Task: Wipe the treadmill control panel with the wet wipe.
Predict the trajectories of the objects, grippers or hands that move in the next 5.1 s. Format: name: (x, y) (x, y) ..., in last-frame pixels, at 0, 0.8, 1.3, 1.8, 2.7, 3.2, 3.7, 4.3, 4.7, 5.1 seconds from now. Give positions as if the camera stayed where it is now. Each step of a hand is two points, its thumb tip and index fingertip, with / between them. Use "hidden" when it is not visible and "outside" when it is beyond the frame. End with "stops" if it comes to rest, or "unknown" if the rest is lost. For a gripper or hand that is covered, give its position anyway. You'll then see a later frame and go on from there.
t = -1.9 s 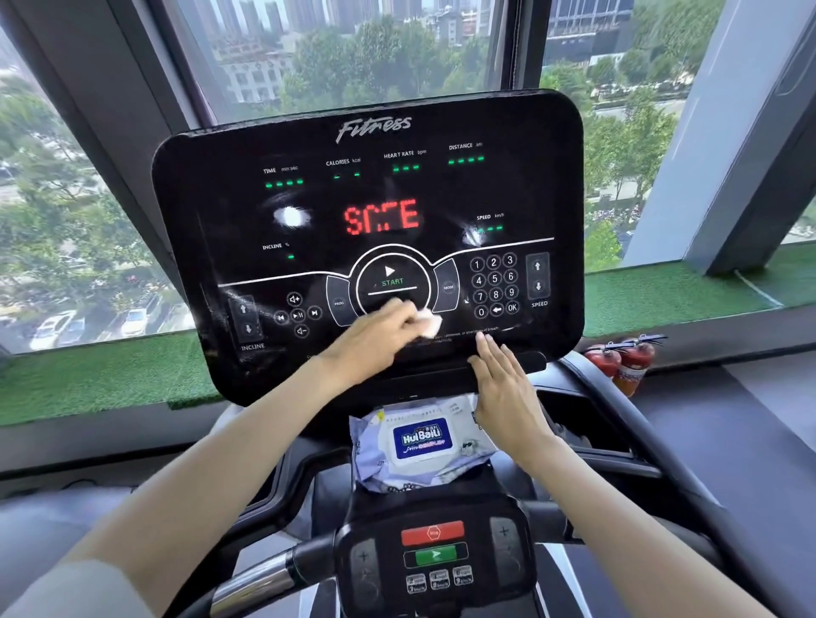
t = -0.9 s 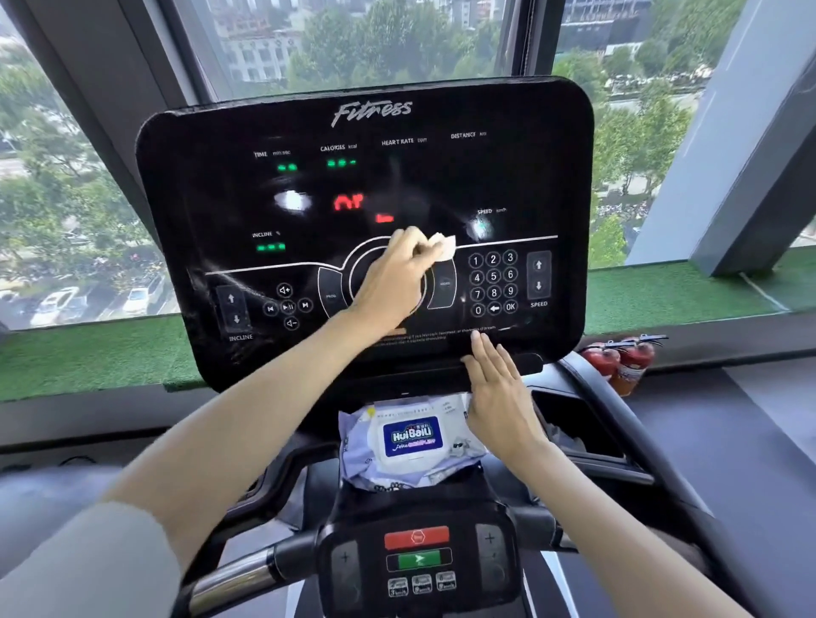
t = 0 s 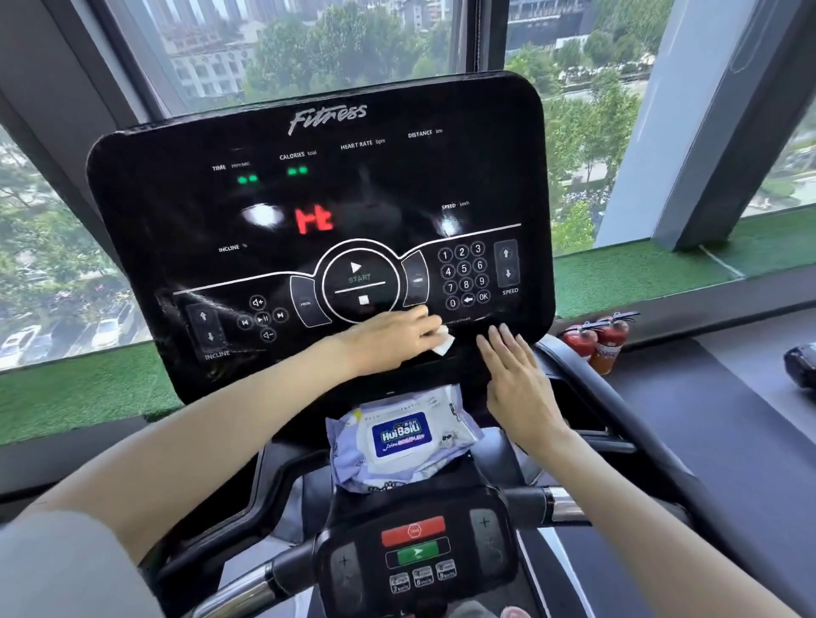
white wet wipe: (441, 342) (446, 333) (516, 301) (522, 291) (457, 206) (407, 214) (430, 299) (365, 306) (362, 312) (348, 315)
left hand: (397, 335)/(438, 333) (408, 316)/(436, 328) (476, 300)/(519, 292) (496, 286)/(527, 283) (427, 225)/(453, 208) (380, 251)/(406, 212) (422, 307)/(430, 269) (351, 296)/(356, 296) (345, 302)/(329, 272) (339, 308)/(348, 298)
right hand: (506, 388)/(489, 341) (504, 379)/(490, 347) (517, 387)/(508, 344) (521, 384)/(505, 347) (514, 400)/(501, 352) (505, 374)/(496, 367) (451, 289)/(439, 276) (381, 296)/(374, 295) (374, 289)/(359, 291) (370, 295)/(359, 295)

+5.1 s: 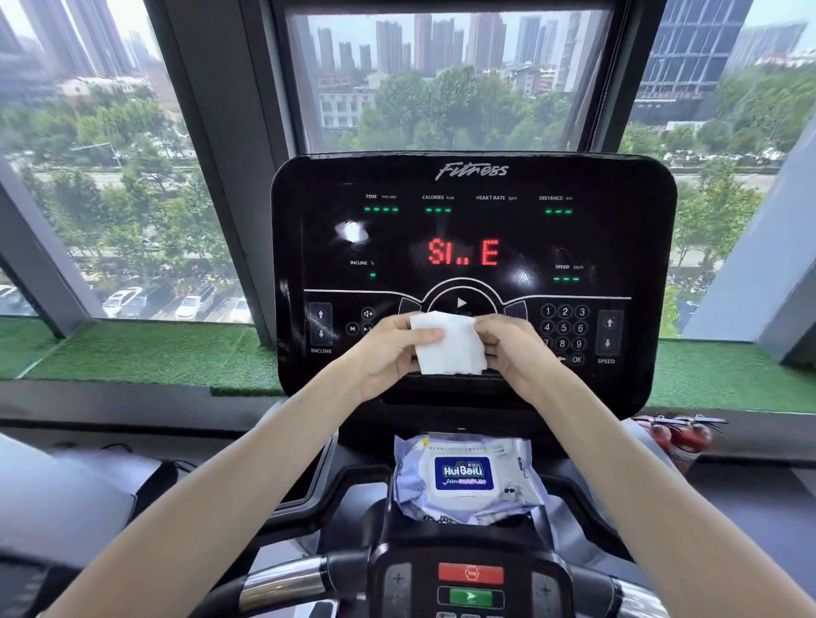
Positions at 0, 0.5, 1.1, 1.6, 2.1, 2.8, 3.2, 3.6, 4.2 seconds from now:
white wet wipe: (449, 344) (428, 336) (284, 244) (350, 225) (467, 209) (551, 205) (595, 243) (602, 233) (632, 284)
left hand: (446, 336)/(451, 329) (419, 324)/(426, 316) (281, 247)/(291, 245) (355, 245)/(348, 218) (469, 230)/(469, 207) (535, 232)/(557, 208) (562, 262)/(593, 250) (563, 244)/(598, 231) (594, 286)/(620, 286)
right hand: (472, 331)/(462, 329) (430, 329)/(430, 322) (439, 349)/(430, 318) (538, 359)/(532, 307) (586, 361)/(594, 300) (608, 369)/(619, 310) (621, 374)/(626, 318) (623, 374)/(629, 317) (629, 410)/(631, 360)

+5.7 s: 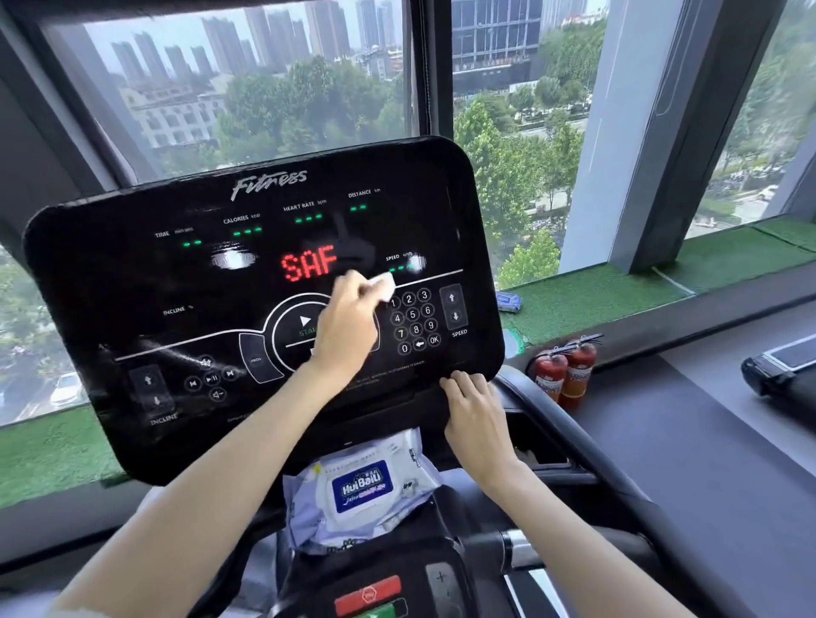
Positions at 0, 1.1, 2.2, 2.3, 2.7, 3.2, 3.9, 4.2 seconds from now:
white wet wipe: (383, 287) (324, 318) (240, 399) (190, 361) (152, 394) (137, 392) (148, 446) (125, 442)
left hand: (357, 322)/(385, 294) (301, 346)/(326, 319) (218, 411)/(236, 388) (169, 377)/(184, 354) (146, 416)/(149, 392) (131, 418)/(130, 379) (119, 480)/(145, 448) (107, 471)/(119, 446)
right hand: (466, 425)/(449, 396) (418, 443)/(403, 391) (298, 464)/(277, 426) (296, 482)/(264, 432) (295, 492)/(254, 445) (291, 479)/(251, 445) (297, 488)/(254, 448) (297, 488)/(254, 448)

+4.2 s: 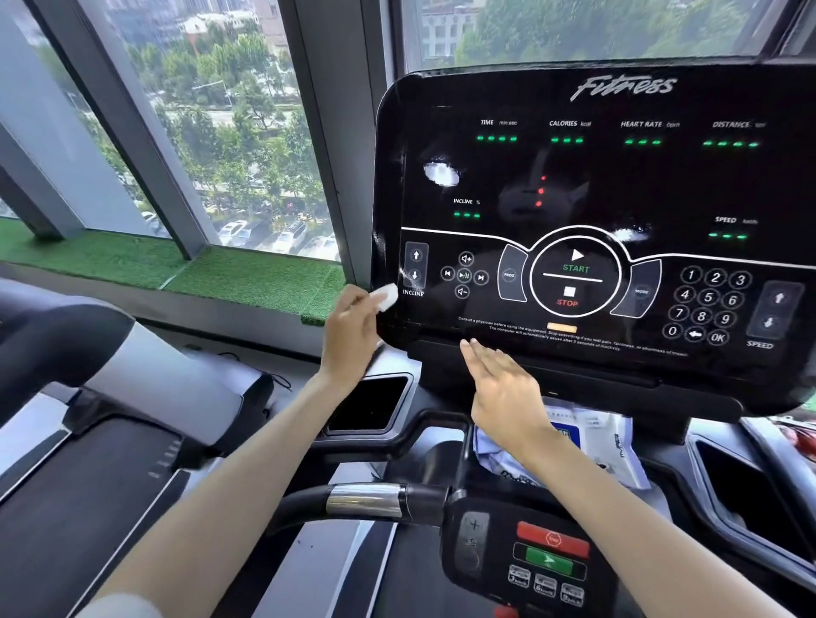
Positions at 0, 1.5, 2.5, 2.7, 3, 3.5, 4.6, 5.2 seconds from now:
white wet wipe: (385, 297) (383, 345) hidden hidden hidden hidden (349, 141) (668, 109)
left hand: (368, 313)/(380, 298) (392, 343)/(379, 328) (389, 314)/(396, 330) (389, 313)/(385, 327) (377, 290)/(371, 306) (371, 216)/(375, 230) (343, 149)/(347, 150) (658, 122)/(664, 116)
right hand: (495, 406)/(472, 352) (412, 345)/(406, 345) (457, 374)/(447, 336) (453, 370)/(443, 336) (452, 360)/(441, 325) (464, 313)/(455, 275) (503, 271)/(494, 224) (704, 271)/(715, 220)

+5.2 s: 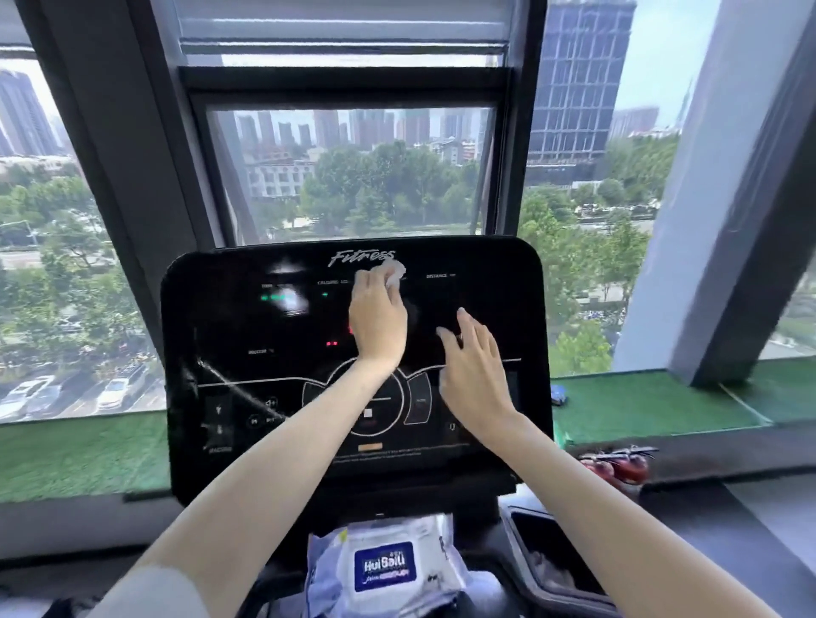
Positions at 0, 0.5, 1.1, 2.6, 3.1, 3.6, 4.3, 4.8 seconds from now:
white wet wipe: (394, 270) (489, 236) (486, 253) (566, 465) (560, 467) (555, 424) (559, 466) (517, 488)
left hand: (389, 279)/(394, 274) (478, 242)/(492, 229) (469, 266)/(487, 244) (540, 449)/(549, 464) (538, 466)/(548, 478) (524, 432)/(553, 418) (556, 477)/(560, 460) (511, 481)/(515, 477)
right hand: (454, 377)/(449, 338) (530, 374)/(526, 345) (549, 379)/(532, 372) (605, 464)/(587, 467) (579, 486)/(561, 486) (575, 503)/(551, 496) (579, 494)/(574, 483) (537, 508)/(538, 484)

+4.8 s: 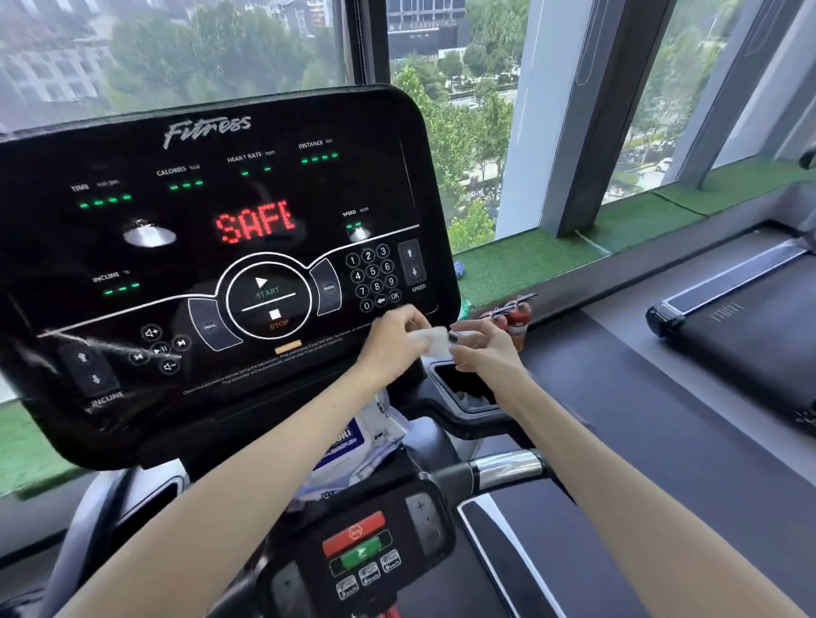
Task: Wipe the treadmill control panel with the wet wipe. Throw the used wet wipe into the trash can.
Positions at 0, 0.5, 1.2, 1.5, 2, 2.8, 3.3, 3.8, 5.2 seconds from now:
white wet wipe: (433, 342) (437, 297) hidden hidden hidden (328, 364) (442, 334) (481, 268) outside
left hand: (427, 337)/(430, 333) (425, 294)/(429, 297) (406, 322)/(414, 328) (364, 343)/(372, 343) (219, 388)/(218, 394) (311, 368)/(313, 364) (427, 321)/(428, 324) (459, 265)/(470, 261) outside
right hand: (452, 352)/(450, 333) (465, 326)/(454, 304) (460, 336)/(444, 320) (431, 351)/(414, 331) (344, 396)/(321, 377) (415, 369)/(395, 354) (486, 357)/(468, 349) (497, 316)/(487, 305) outside

